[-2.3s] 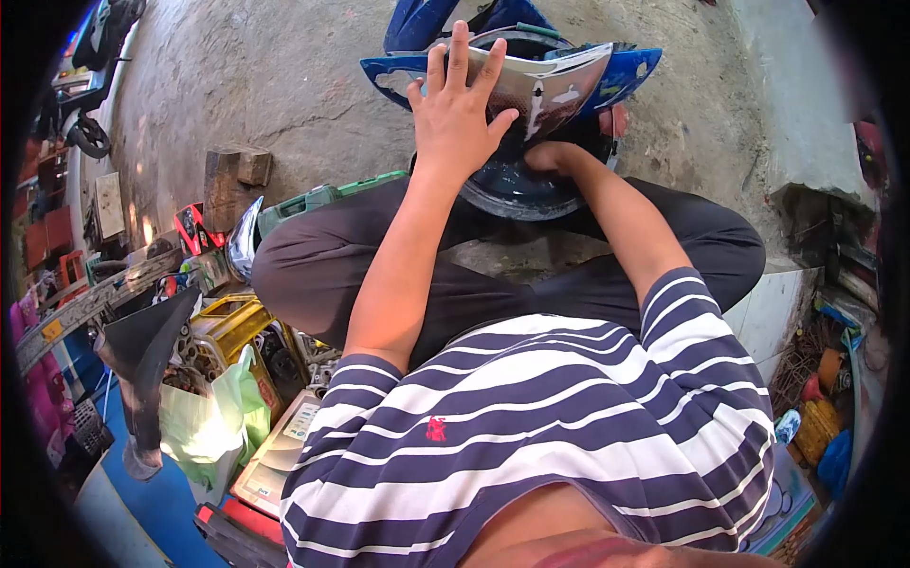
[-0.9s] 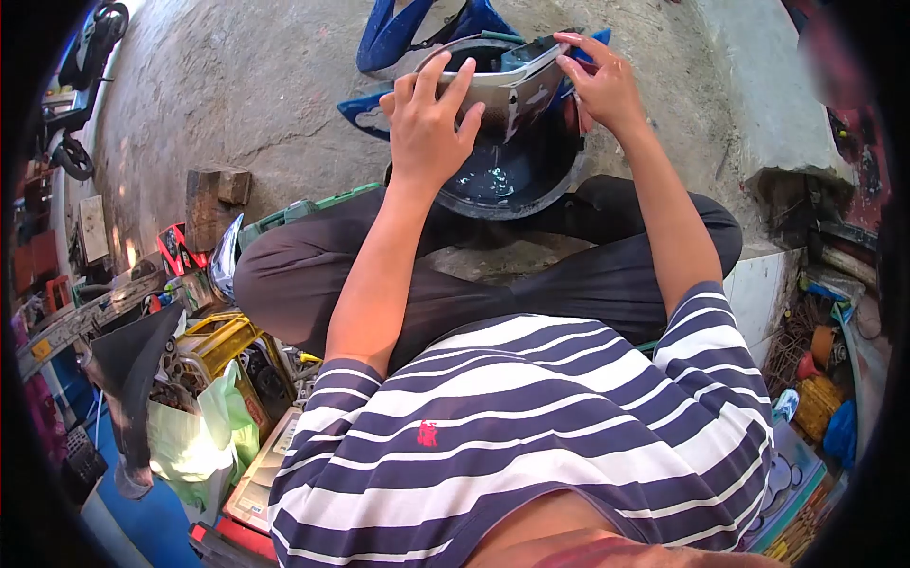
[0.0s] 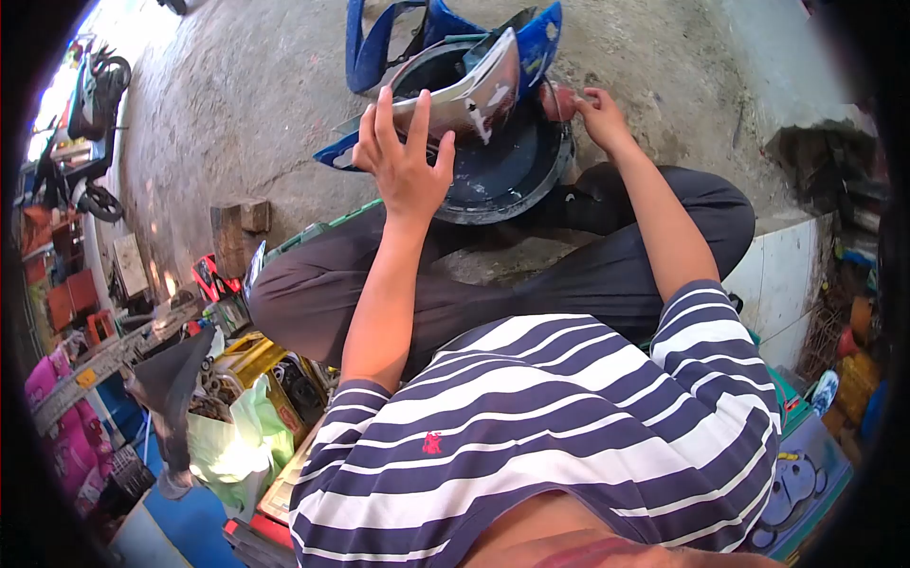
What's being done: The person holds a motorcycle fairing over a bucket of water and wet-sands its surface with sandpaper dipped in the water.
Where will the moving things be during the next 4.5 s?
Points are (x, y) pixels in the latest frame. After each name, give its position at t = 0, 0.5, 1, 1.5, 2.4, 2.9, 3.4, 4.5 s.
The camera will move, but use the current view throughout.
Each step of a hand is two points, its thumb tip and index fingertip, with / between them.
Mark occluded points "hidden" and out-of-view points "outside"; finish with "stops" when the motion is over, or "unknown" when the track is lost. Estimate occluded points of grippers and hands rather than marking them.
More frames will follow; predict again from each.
blue and silver motorcycle fairing: (466, 108) (483, 106) (468, 102) (457, 90) (445, 86) stops
folded piece of sandpaper: (559, 102) (566, 101) (591, 69) (514, 67) (479, 79) (462, 87) (492, 45) (456, 88)
left hand: (447, 135)/(428, 94) (458, 144)/(448, 109) (477, 162)/(468, 105) (441, 142)/(436, 83) (439, 133)/(402, 73) stops
right hand: (573, 96)/(580, 94) (568, 94)/(565, 91) (583, 75)/(583, 54) (536, 82)/(488, 45) (509, 85)/(468, 55) (496, 87)/(454, 64) (510, 69)/(475, 40) (497, 82)/(453, 59)

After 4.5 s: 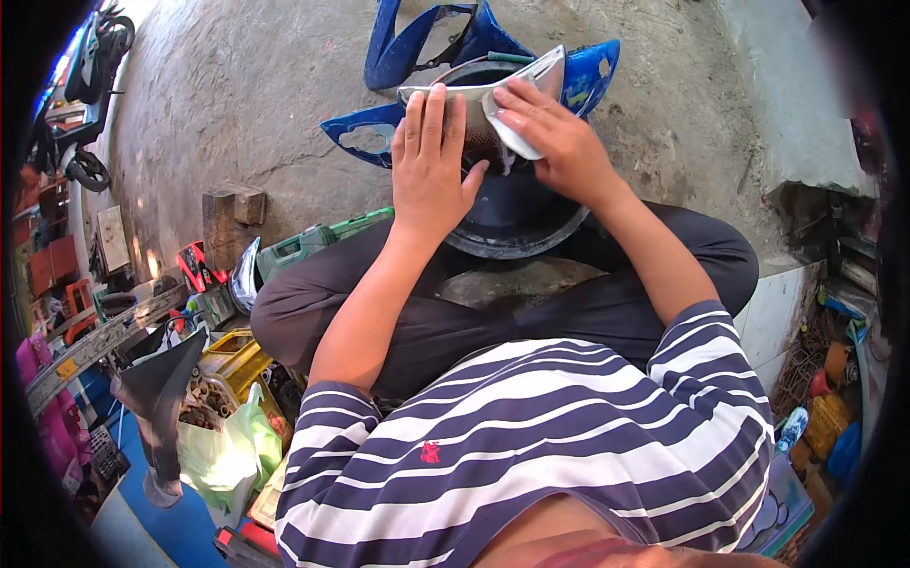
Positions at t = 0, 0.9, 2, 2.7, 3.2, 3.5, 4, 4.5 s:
folded piece of sandpaper: (510, 126) (542, 98) (524, 115) (525, 115) (543, 103) (544, 95) (543, 89) (517, 116)
right hand: (550, 123)/(513, 94) (562, 118)/(531, 85) (556, 123)/(525, 92) (558, 118)/(531, 91) (557, 123)/(532, 96) (561, 117)/(533, 85) (563, 114)/(539, 85) (553, 123)/(522, 97)

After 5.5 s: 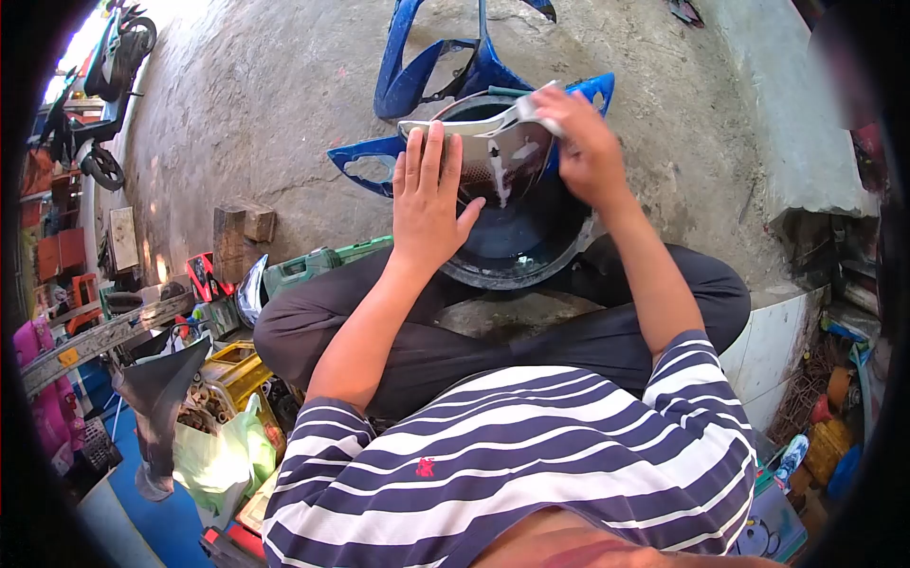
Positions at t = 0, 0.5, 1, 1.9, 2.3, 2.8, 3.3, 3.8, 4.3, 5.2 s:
folded piece of sandpaper: (537, 112) (504, 154) (542, 116) (540, 117) (513, 146) (548, 110) (504, 148) (516, 128) (539, 106) (516, 117)
right hand: (562, 135)/(536, 111) (543, 154)/(513, 133) (553, 140)/(533, 114) (554, 141)/(529, 117) (546, 152)/(517, 130) (560, 138)/(536, 113) (543, 153)/(516, 130) (546, 151)/(518, 123) (556, 138)/(530, 111) (547, 137)/(520, 113)

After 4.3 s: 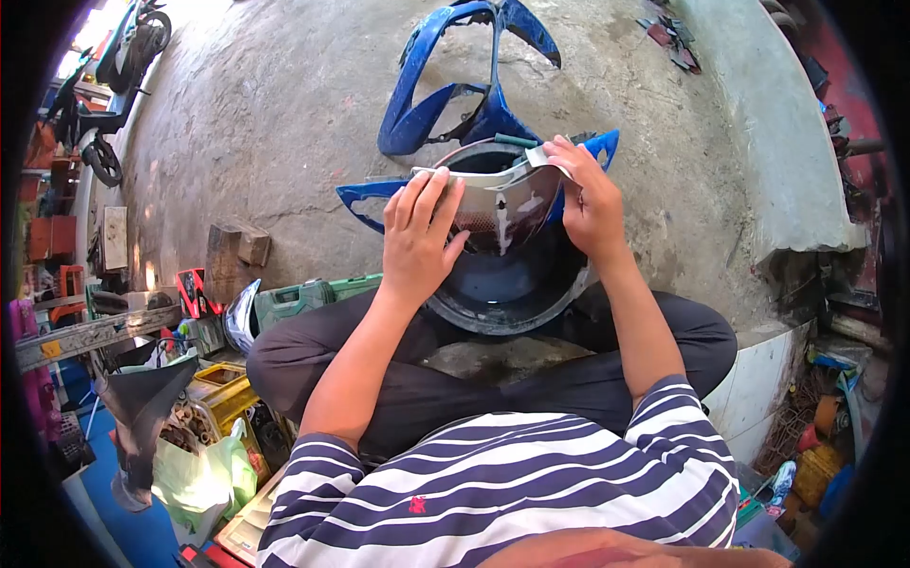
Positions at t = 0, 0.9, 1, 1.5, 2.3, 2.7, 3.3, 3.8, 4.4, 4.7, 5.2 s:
folded piece of sandpaper: (547, 160) (526, 170) (534, 163) (509, 189) (542, 162) (511, 198) (551, 166) (515, 196) (515, 192) (522, 179) (553, 154)
right hand: (561, 192)/(539, 165) (553, 191)/(530, 167) (552, 191)/(533, 168) (543, 203)/(519, 181) (555, 191)/(538, 163) (539, 218)/(516, 191) (561, 195)/(551, 169) (548, 207)/(530, 185) (544, 211)/(524, 186) (545, 206)/(526, 177) (558, 192)/(545, 163)

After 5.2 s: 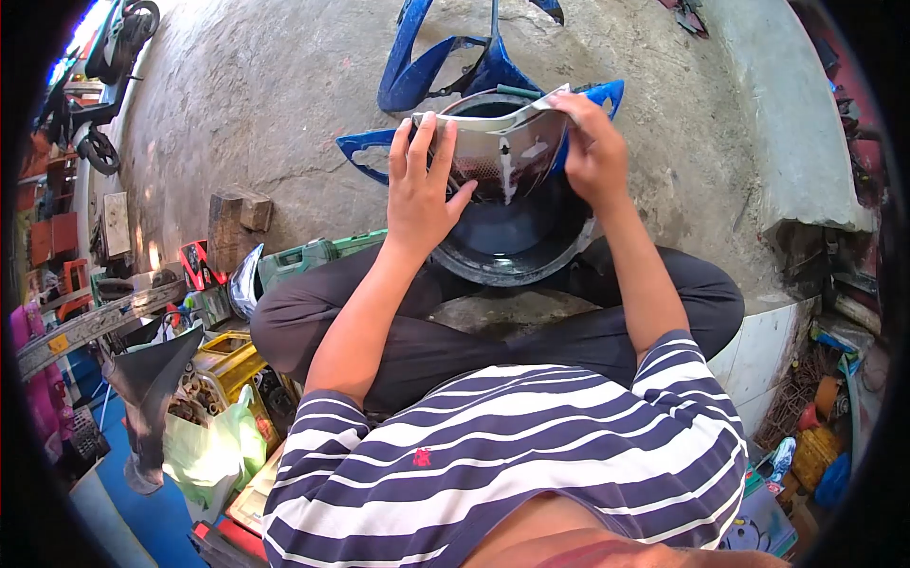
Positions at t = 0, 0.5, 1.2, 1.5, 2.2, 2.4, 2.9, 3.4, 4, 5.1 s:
folded piece of sandpaper: (556, 101) (511, 139) (519, 138) (509, 142) (528, 125) (539, 111) (518, 129) (545, 102) (540, 106) (530, 116)
right hand: (562, 139)/(548, 109) (543, 148)/(524, 126) (545, 153)/(526, 126) (542, 148)/(523, 129) (553, 137)/(539, 117) (558, 134)/(542, 113) (547, 147)/(531, 118) (559, 133)/(546, 107) (559, 135)/(547, 108) (554, 141)/(539, 117)

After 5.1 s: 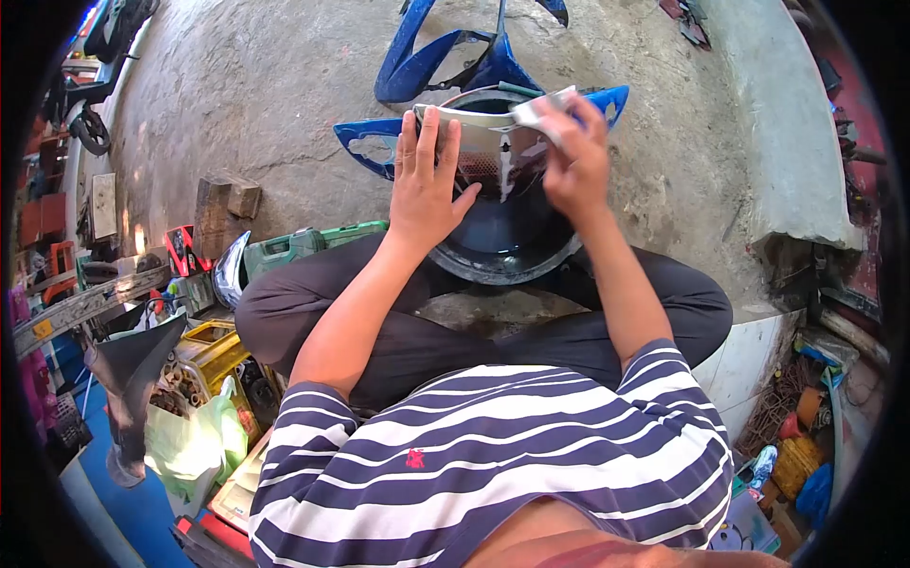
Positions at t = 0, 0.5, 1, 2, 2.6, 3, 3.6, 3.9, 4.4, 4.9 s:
folded piece of sandpaper: (533, 115) (538, 109) (542, 110) (554, 100) (534, 113) (542, 106) (533, 109) (564, 94) (531, 109) (506, 131)
right hand: (555, 141)/(543, 116) (560, 131)/(549, 110) (557, 137)/(550, 111) (567, 129)/(558, 106) (555, 135)/(544, 113) (561, 132)/(551, 112) (546, 139)/(539, 117) (570, 124)/(564, 103) (550, 136)/(542, 114) (539, 146)/(526, 121)

